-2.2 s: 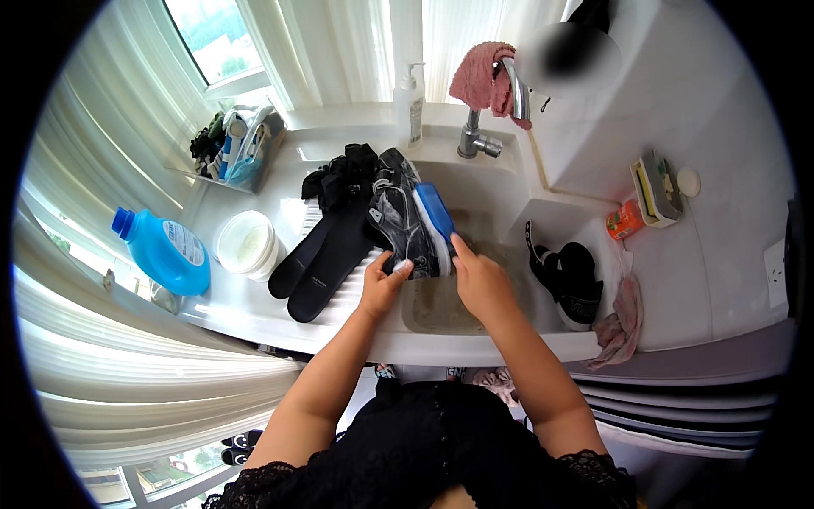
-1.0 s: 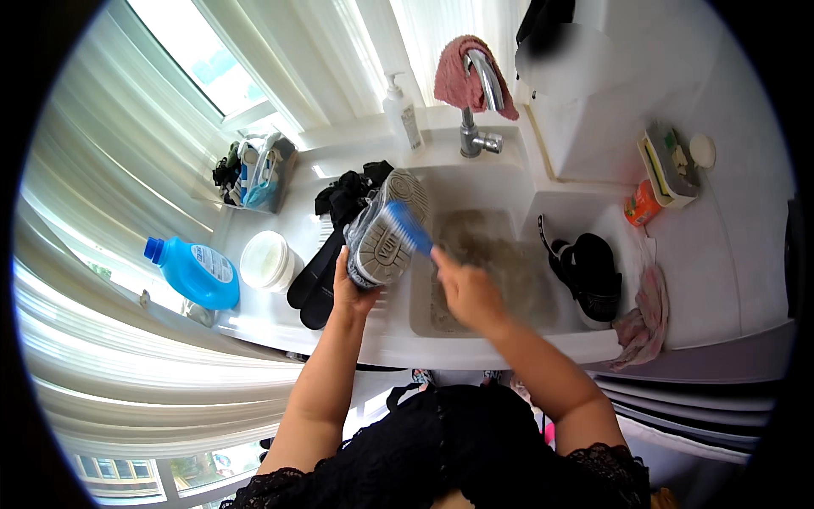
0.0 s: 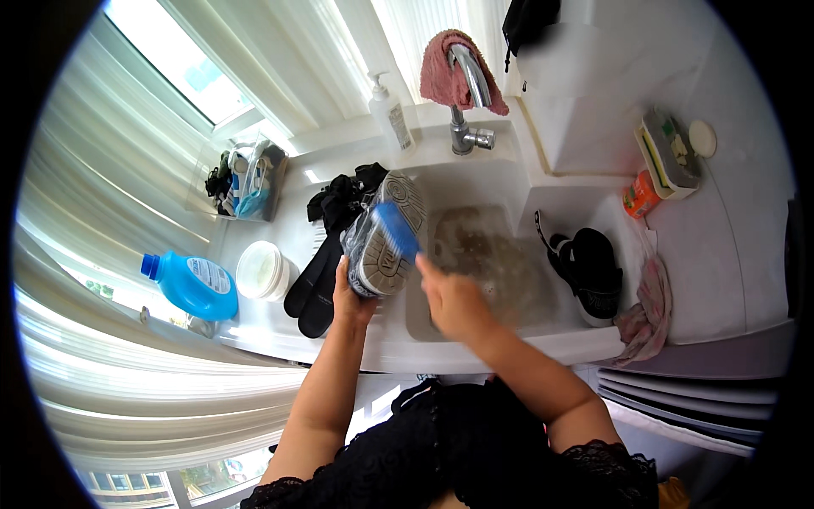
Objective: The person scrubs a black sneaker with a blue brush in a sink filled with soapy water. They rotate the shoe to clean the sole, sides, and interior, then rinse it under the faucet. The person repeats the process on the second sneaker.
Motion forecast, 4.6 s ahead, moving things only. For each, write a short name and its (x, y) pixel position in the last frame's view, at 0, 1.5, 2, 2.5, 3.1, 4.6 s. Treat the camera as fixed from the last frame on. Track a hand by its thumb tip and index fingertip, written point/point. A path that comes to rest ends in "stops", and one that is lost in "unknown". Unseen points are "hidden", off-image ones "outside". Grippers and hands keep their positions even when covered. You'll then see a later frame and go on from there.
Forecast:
blue scrub brush: (399, 235) (423, 207) (428, 207) (432, 223) (432, 245) (424, 212)
right hand: (426, 280)/(422, 253) (453, 248)/(445, 226) (458, 244)/(450, 223) (467, 261)/(455, 241) (468, 287)/(457, 262) (445, 245)/(440, 228)

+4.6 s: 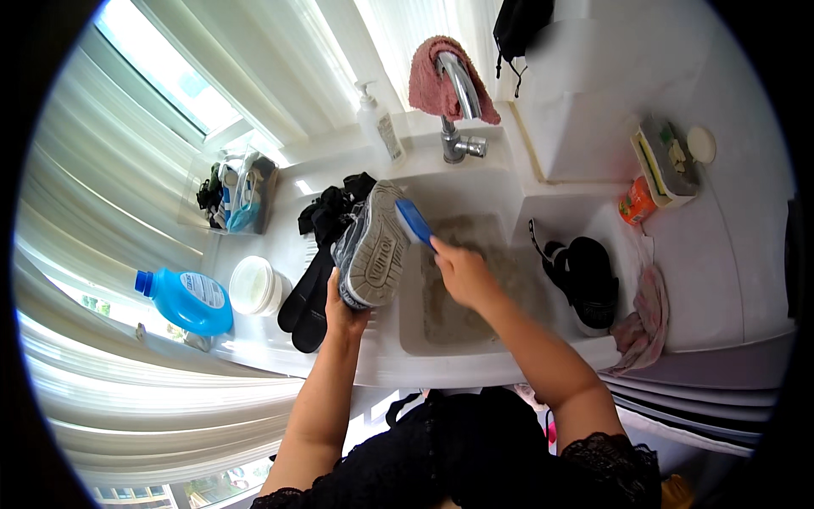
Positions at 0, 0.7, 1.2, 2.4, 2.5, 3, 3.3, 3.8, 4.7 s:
blue scrub brush: (416, 224) (402, 261) (408, 270) (429, 278) (407, 277) (409, 266) (405, 264) (414, 269) (425, 283)
right hand: (437, 257)/(432, 240) (431, 308)/(426, 280) (446, 324)/(433, 295) (462, 323)/(452, 296) (455, 321)/(445, 294) (453, 317)/(442, 289) (451, 316)/(440, 289) (455, 320)/(445, 293) (454, 328)/(446, 303)

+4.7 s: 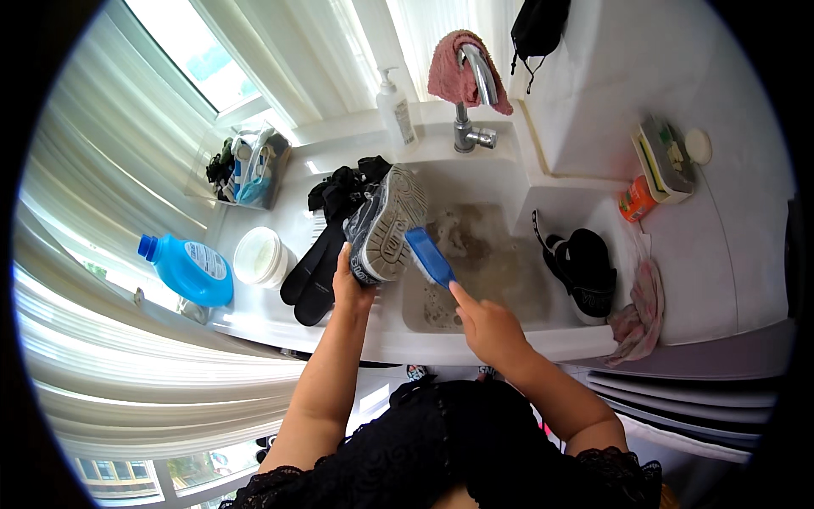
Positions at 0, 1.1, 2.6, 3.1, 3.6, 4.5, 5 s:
blue scrub brush: (432, 260) (419, 226) (410, 239) (412, 232) (428, 242) (436, 263) (439, 273)
right hand: (458, 305)/(452, 280) (444, 281)/(438, 253) (439, 295)/(433, 265) (435, 287)/(434, 257) (447, 297)/(445, 267) (464, 315)/(459, 287) (463, 318)/(459, 291)

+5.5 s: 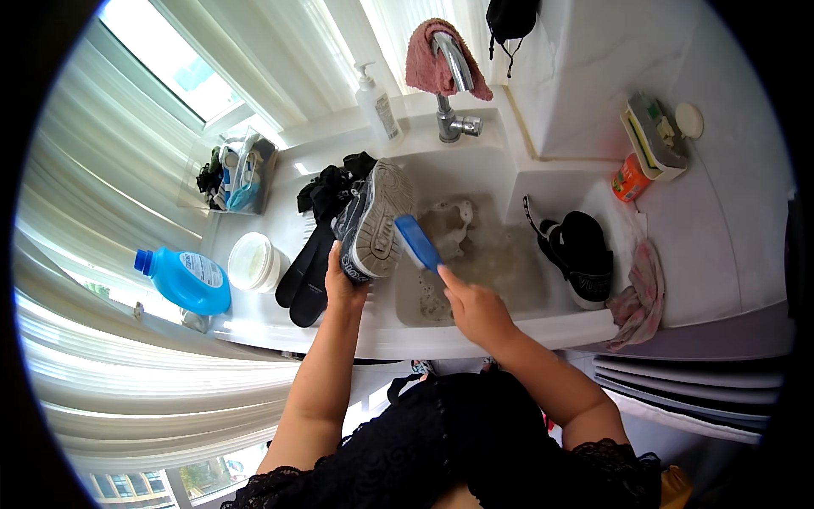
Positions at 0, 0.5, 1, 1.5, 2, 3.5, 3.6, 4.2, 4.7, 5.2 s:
black sneaker with white sole: (374, 221) (372, 219) (372, 223) (372, 221) (374, 221) (412, 206) (422, 202) (405, 220) (399, 225) (399, 234)
blue scrub brush: (420, 246) (411, 229) (415, 248) (403, 275) (439, 273) (481, 240) (487, 210) (494, 256) (492, 260) (481, 265)
left hand: (334, 244)/(355, 233) (333, 242)/(354, 231) (331, 244)/(353, 232) (330, 243)/(352, 232) (332, 242)/(352, 231) (402, 203)/(411, 220) (426, 202)/(428, 212) (442, 224)/(428, 234) (441, 246)/(429, 253) (443, 275)/(431, 273)
right hand: (449, 296)/(444, 270) (439, 285)/(434, 258) (448, 301)/(439, 273) (453, 321)/(439, 295) (470, 322)/(459, 295) (500, 301)/(501, 269) (502, 278)/(504, 246) (518, 314)/(515, 282) (522, 316)/(515, 286) (513, 311)/(501, 284)

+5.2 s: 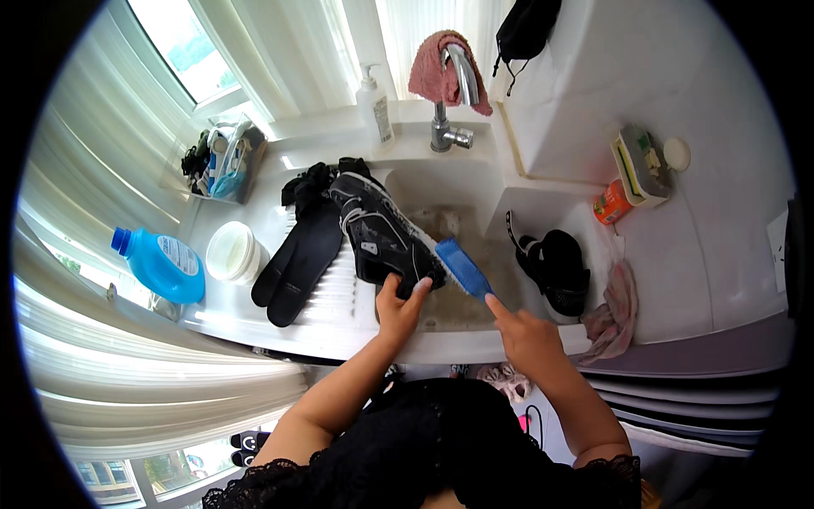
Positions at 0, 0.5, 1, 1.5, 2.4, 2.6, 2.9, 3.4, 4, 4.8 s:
black sneaker with white sole: (385, 234) (383, 198) (373, 182) (373, 210) (374, 224) (351, 224) (355, 231) (359, 228) (358, 226) (363, 220)
blue scrub brush: (466, 271) (467, 234) (429, 188) (445, 217) (417, 219) (394, 255) (375, 226) (370, 216) (371, 232) (374, 233)
left hand: (425, 278)/(413, 276) (387, 185)/(382, 183) (367, 173)/(369, 169) (369, 218)/(368, 211) (404, 271)/(388, 264) (376, 281)/(367, 271) (374, 288)/(358, 275) (390, 288)/(366, 267) (386, 284)/(370, 278) (384, 278)/(378, 271)
right hand: (494, 318)/(483, 291) (486, 292)/(486, 264) (428, 230)/(428, 209) (460, 275)/(460, 246) (442, 278)/(439, 250) (433, 303)/(425, 272) (427, 269)/(412, 240) (412, 258)/(402, 235) (404, 251)/(403, 236) (400, 255)/(395, 238)

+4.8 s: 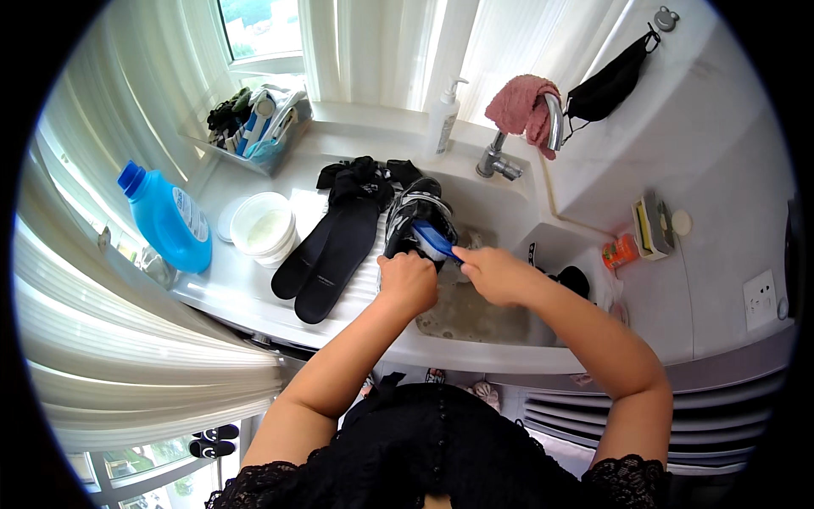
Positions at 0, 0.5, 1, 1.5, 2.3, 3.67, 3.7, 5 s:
black sneaker with white sole: (418, 227) (423, 228) (421, 228) (417, 228) (404, 249) stops
blue scrub brush: (435, 242) (426, 237) (448, 215) (443, 218) (461, 232) (419, 284) (417, 285) (443, 234)
left hand: (429, 287)/(421, 278) (434, 293)/(419, 281) (430, 288)/(418, 279) (426, 285)/(413, 276) (402, 314)/(399, 314) (405, 321)/(404, 319) (404, 321)/(403, 319) (393, 317)/(391, 319)
right hand: (460, 268)/(452, 251) (453, 255)/(444, 245) (466, 264)/(463, 241) (450, 271)/(453, 247) (479, 282)/(474, 255) (466, 333)/(451, 310) (470, 323)/(457, 299) (459, 287)/(458, 260)

